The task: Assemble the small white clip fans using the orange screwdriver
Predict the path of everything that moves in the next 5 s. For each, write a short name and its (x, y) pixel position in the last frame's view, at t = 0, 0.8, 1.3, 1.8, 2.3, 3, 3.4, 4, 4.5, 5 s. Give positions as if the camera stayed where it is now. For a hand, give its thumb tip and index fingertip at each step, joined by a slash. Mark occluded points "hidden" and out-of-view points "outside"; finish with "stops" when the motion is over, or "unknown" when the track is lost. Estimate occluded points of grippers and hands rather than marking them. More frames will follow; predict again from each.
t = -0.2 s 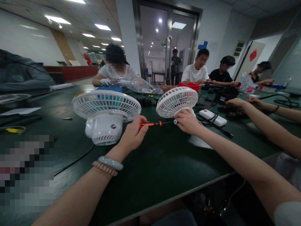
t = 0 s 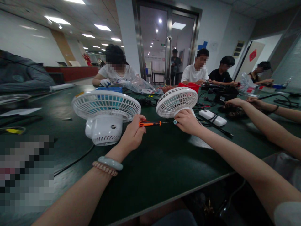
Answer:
left hand: (143, 128)/(145, 121) (145, 123)/(145, 122) (145, 122)/(144, 124) (143, 125)/(145, 120) (143, 122)/(145, 122) (143, 126)/(146, 121) (144, 123)/(146, 121) (143, 126)/(146, 120) (143, 122)/(145, 122) (145, 127)/(145, 119)

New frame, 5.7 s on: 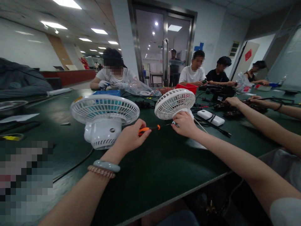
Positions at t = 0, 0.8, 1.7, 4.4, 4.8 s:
orange and black screwdriver: (150, 129) (146, 136) hidden (141, 142) (141, 142)
white clip fan: (176, 108) (176, 108) (177, 109) (171, 110) (171, 110)
light blue plastic knob: (174, 123) hidden (171, 133) stops
left hand: (149, 131)/(145, 128) (147, 139)/(146, 136) (152, 140)/(151, 132) (172, 129)/(173, 122) (172, 130)/(172, 122)
right hand: (172, 125)/(173, 124) (173, 123)/(173, 125) (188, 106)/(181, 111) (181, 115)/(188, 113) (181, 115)/(188, 114)

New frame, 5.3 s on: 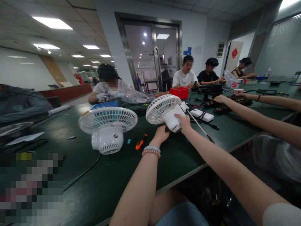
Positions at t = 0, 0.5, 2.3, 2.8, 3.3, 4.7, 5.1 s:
white clip fan: (166, 113) (167, 112) (173, 112) (173, 112) (175, 113) stops
white fan with teal blades: (108, 127) (108, 127) (108, 127) (108, 127) (108, 127) (116, 130) (117, 131)

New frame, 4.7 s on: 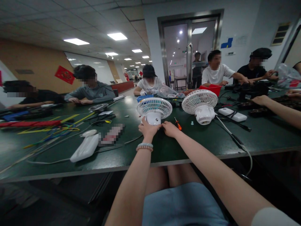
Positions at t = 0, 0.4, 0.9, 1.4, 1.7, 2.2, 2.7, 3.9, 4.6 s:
left hand: (160, 125)/(143, 118) (160, 126)/(144, 118) (161, 127)/(145, 118) (163, 127)/(148, 119) (163, 127)/(148, 119) (161, 124)/(150, 116) (158, 122)/(148, 117) (161, 124)/(163, 120) (162, 123)/(162, 120)
right hand: (164, 129)/(161, 127) (165, 129)/(162, 128) (162, 132)/(162, 129) (168, 130)/(168, 129) (171, 130)/(170, 129) (166, 123)/(164, 120) (164, 122)/(161, 121) (163, 122)/(163, 121) (172, 126)/(169, 125)

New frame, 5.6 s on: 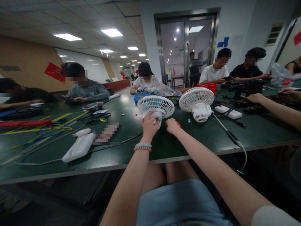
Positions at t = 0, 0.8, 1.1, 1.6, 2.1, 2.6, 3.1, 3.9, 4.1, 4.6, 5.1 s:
orange and black screwdriver: (179, 124) (179, 124) (179, 124) (179, 124) (179, 124) (179, 124) (178, 120) (178, 113) stops
right hand: (168, 128)/(167, 126) (162, 118)/(159, 117) (162, 118)/(158, 117) (161, 118)/(159, 118) (161, 118)/(160, 118) (161, 119)/(160, 119) (164, 119)/(163, 118) (182, 107)/(183, 108) (187, 104)/(186, 106) stops

